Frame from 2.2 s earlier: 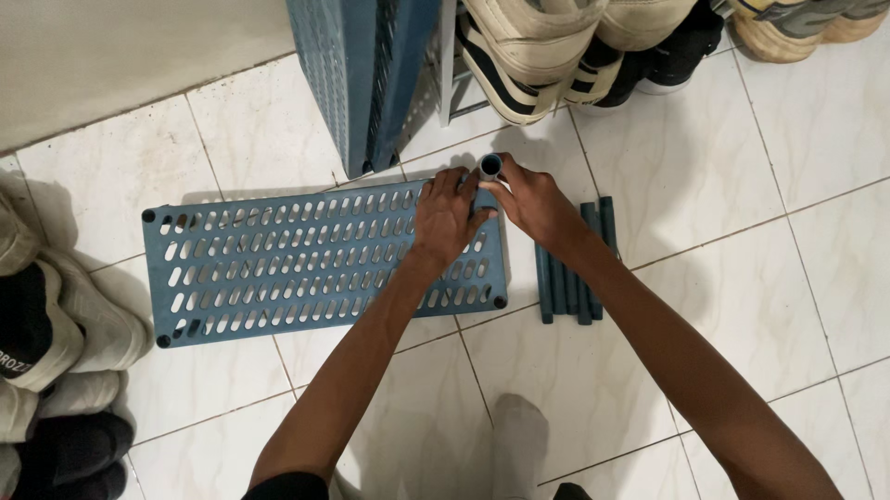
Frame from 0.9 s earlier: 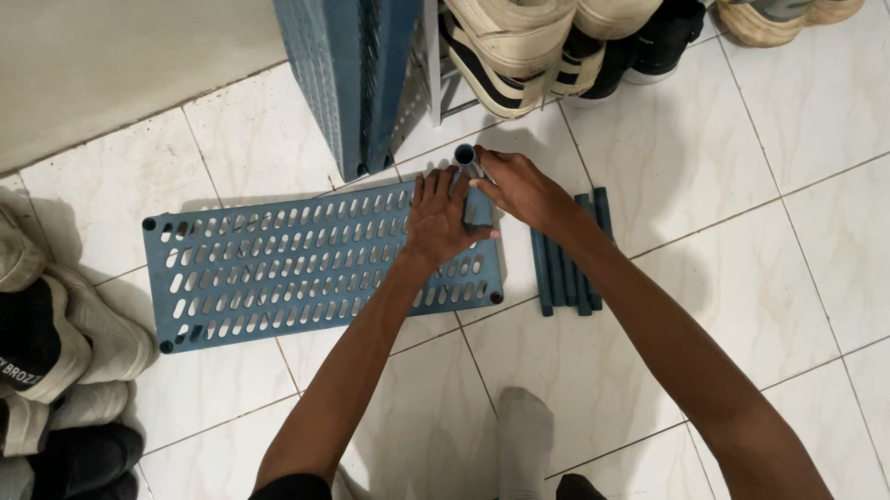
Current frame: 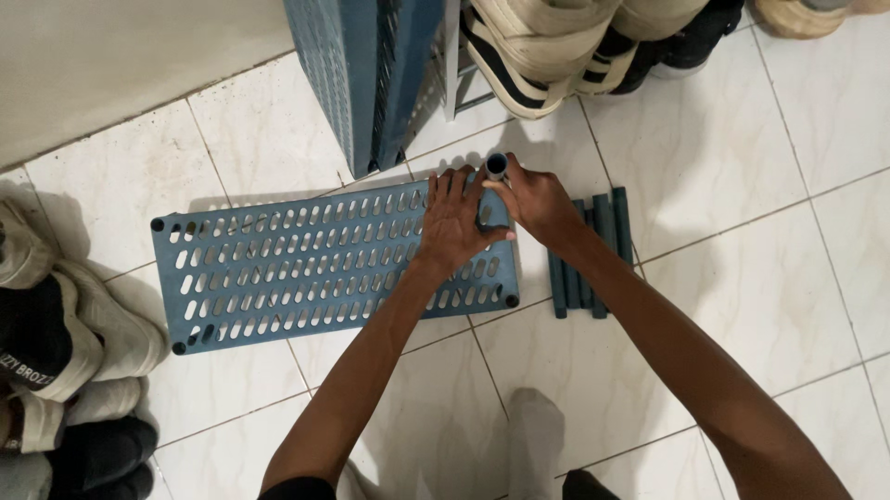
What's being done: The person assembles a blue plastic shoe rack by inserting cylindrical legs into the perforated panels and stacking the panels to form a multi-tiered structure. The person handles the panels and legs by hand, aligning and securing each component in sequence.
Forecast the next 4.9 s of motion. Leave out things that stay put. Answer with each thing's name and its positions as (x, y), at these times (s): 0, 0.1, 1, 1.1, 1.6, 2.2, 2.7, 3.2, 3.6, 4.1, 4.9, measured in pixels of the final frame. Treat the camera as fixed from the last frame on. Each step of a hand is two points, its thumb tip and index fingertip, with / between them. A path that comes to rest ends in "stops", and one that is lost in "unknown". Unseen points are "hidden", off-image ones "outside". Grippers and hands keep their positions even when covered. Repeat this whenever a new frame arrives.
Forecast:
blue perforated shelf panel: (335, 264) (335, 264) (335, 265) (333, 264) (333, 260) (334, 256) (334, 256) (334, 256) (334, 256) (334, 256) (357, 234)
blue plastic tube leg: (495, 169) (496, 165) (489, 166) (489, 166) (494, 159) (488, 139) stops
blue plastic tube leg: (606, 247) (606, 247) (606, 247) (606, 247) (606, 247) (606, 247) (588, 224) (499, 252) (306, 321) (68, 304) outside
left hand: (513, 242)/(481, 167) (514, 240)/(481, 167) (512, 239)/(480, 171) (512, 240)/(481, 171) (510, 239)/(480, 171) (525, 215)/(532, 183) (533, 224)/(549, 189) (465, 242)/(470, 205) (339, 252)/(335, 242) (152, 246)/(145, 241) (133, 264)/(104, 237)
right hand: (491, 192)/(505, 160) (489, 189)/(506, 157) (487, 190)/(499, 157) (487, 191)/(500, 158) (489, 185)/(502, 158) (583, 203)/(609, 187) (568, 218)/(588, 198) (492, 247)/(510, 227) (344, 283)/(362, 263) (207, 273)/(212, 253) (99, 205)/(99, 186)

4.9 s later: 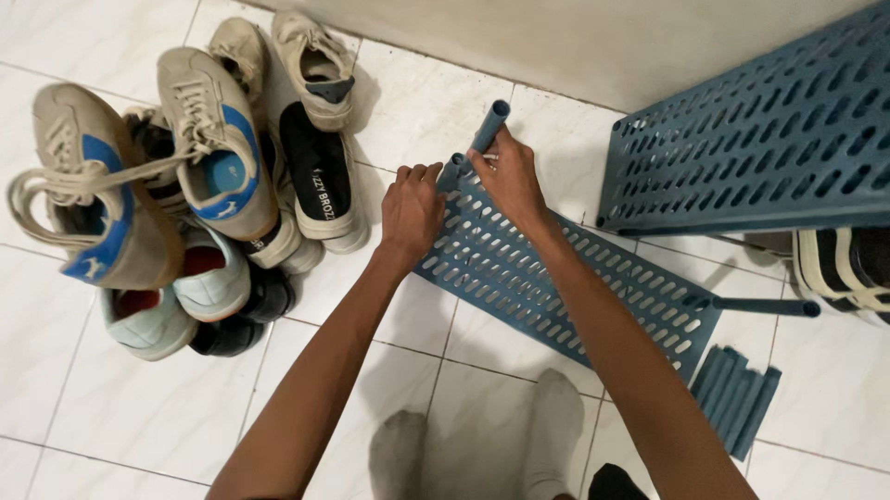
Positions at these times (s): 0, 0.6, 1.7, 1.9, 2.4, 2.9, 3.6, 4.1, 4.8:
blue plastic tube leg: (488, 129) (456, 121) (450, 140) (450, 139) (453, 142) (452, 138) (455, 143) (461, 140) (461, 138)
right hand: (470, 150)/(478, 138) (446, 142)/(455, 129) (444, 153)/(444, 136) (445, 155)/(448, 141) (445, 153)/(453, 139) (443, 150)/(452, 139) (447, 153)/(454, 144) (443, 152)/(462, 149) (444, 151)/(446, 144)

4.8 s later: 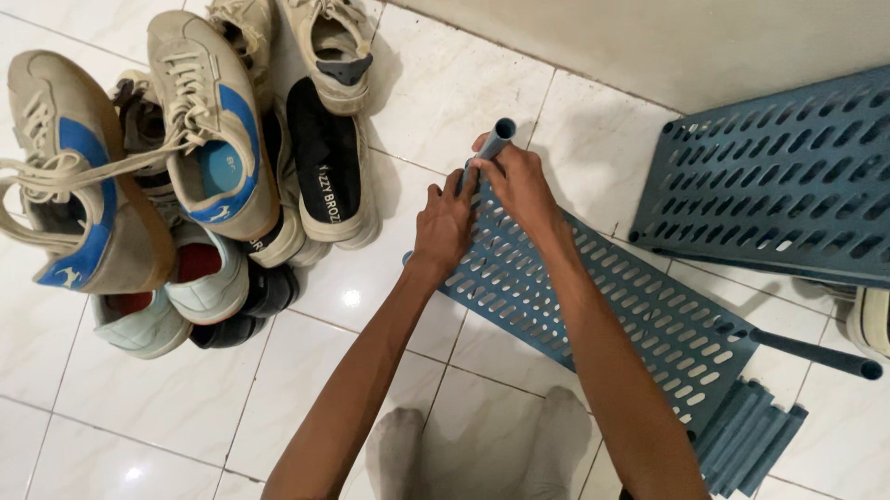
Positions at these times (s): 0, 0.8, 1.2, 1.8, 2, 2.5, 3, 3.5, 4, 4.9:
blue perforated shelf panel: (584, 303) (582, 307) (579, 304) (572, 294) (568, 292) (583, 303) stops
blue plastic tube leg: (492, 144) (492, 147) (516, 156) stops
blue plastic tube leg: (718, 419) (718, 419) (718, 419) (718, 419) (718, 419) (718, 419) (718, 419) (741, 421) (744, 417) (644, 322)
left hand: (471, 219)/(472, 165) (467, 224)/(471, 167) (464, 231)/(476, 178) (545, 280)/(561, 240) (561, 273)/(578, 235) (626, 313)/(660, 294) (699, 377)/(738, 370) (716, 407)/(737, 398) (729, 407)/(751, 401) (648, 322)/(640, 318)
right hand: (476, 162)/(478, 154) (477, 160)/(483, 145) (493, 181)/(506, 158) (580, 258)/(600, 241) (602, 274)/(624, 261) (673, 336)/(682, 330) (759, 407)/(758, 403) (731, 415)/(744, 421) (730, 416)/(743, 426) (628, 330)/(645, 317)

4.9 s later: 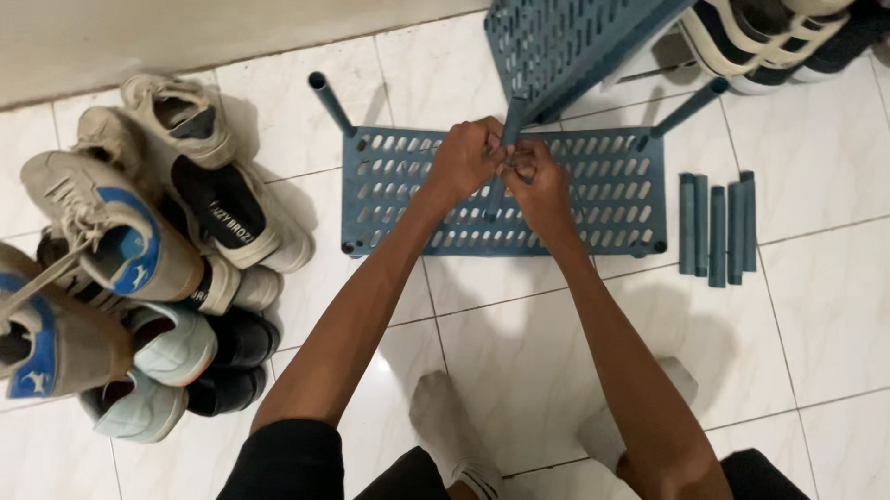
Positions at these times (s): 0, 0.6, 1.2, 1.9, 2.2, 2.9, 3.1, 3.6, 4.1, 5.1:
blue perforated shelf panel: (502, 192) (502, 192) (502, 180) (499, 182) (499, 180) (493, 193) (497, 207) (496, 207) (490, 194) (463, 181)
blue plastic tube leg: (505, 153) (387, 153) (314, 199) (306, 218) (311, 222) (320, 220) (308, 219) (306, 215) (316, 217) (298, 221)
left hand: (505, 149)/(500, 151) (349, 171)/(347, 159) (330, 256)/(312, 230) (323, 242)/(307, 227) (323, 243)/(308, 226) (321, 241)/(306, 220) (326, 243)/(308, 220) (359, 244)/(310, 209) (355, 241)/(312, 211) (344, 248)/(295, 231)
right hand: (500, 169)/(508, 150) (368, 201)/(367, 174) (304, 233)/(306, 216) (300, 240)/(295, 227) (304, 244)/(298, 229) (316, 240)/(323, 221) (300, 240)/(304, 223) (305, 234)/(282, 215) (313, 232)/(303, 216) (324, 229)/(320, 205)

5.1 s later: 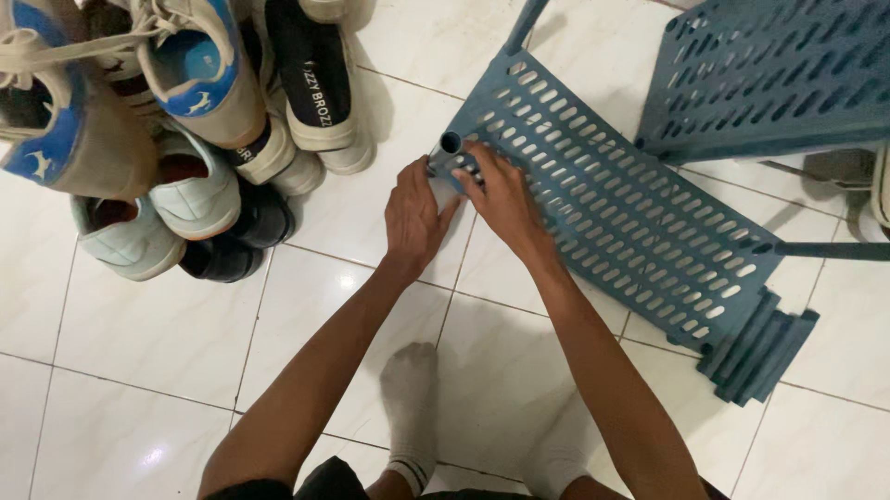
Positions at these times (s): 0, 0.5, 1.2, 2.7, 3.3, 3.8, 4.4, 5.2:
blue perforated shelf panel: (606, 208) (626, 220) (610, 208) (676, 223) (676, 223) (676, 223) (679, 212) (651, 206)
blue plastic tube leg: (444, 153) (465, 130) stops
blue plastic tube leg: (738, 333) (738, 333) (738, 333) (750, 335) (774, 324) (776, 322) (760, 337) (723, 332)
left hand: (457, 200)/(425, 157) (521, 220)/(529, 177) (531, 247)/(548, 204) (721, 333)/(741, 305) (738, 317)/(787, 304) (727, 338)/(740, 326) (704, 327)/(714, 319) (672, 326)/(697, 308)
right hand: (458, 174)/(467, 148) (542, 182)/(561, 158) (598, 215)/(632, 193) (736, 352)/(755, 339) (762, 332)/(781, 321) (753, 332)/(761, 329) (738, 338)/(757, 332) (706, 336)/(717, 333)

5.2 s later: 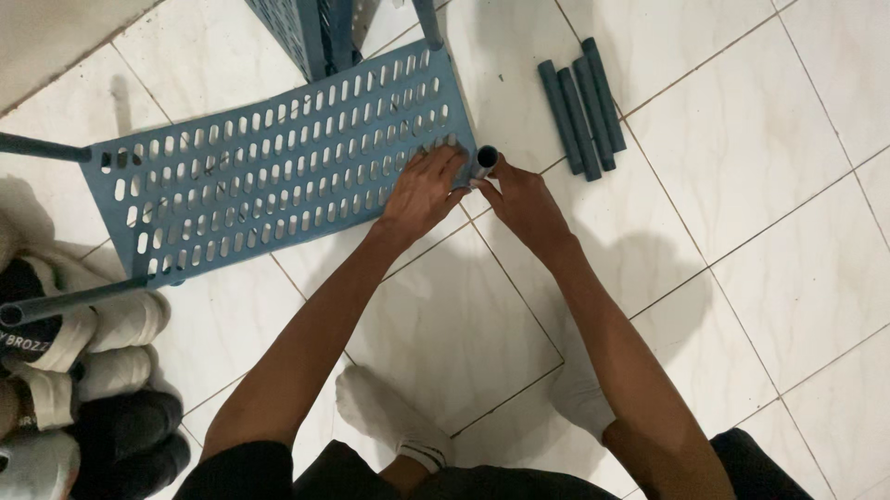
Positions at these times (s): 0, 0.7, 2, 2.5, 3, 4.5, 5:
blue perforated shelf panel: (282, 169) (282, 167) (292, 174) (291, 172) (283, 176) (165, 244) (165, 244)
blue plastic tube leg: (483, 164) (479, 166) (477, 173) (480, 172) (484, 176) (413, 261) (413, 261)
left hand: (465, 193)/(463, 160) (464, 193)/(458, 167) (468, 200)/(459, 164) (467, 196)/(459, 165) (456, 208)/(457, 174) (287, 26)/outside (299, 8)/outside
right hand: (476, 182)/(487, 165) (480, 186)/(487, 165) (476, 190)/(482, 175) (476, 191)/(483, 173) (470, 160)/(475, 120) outside outside

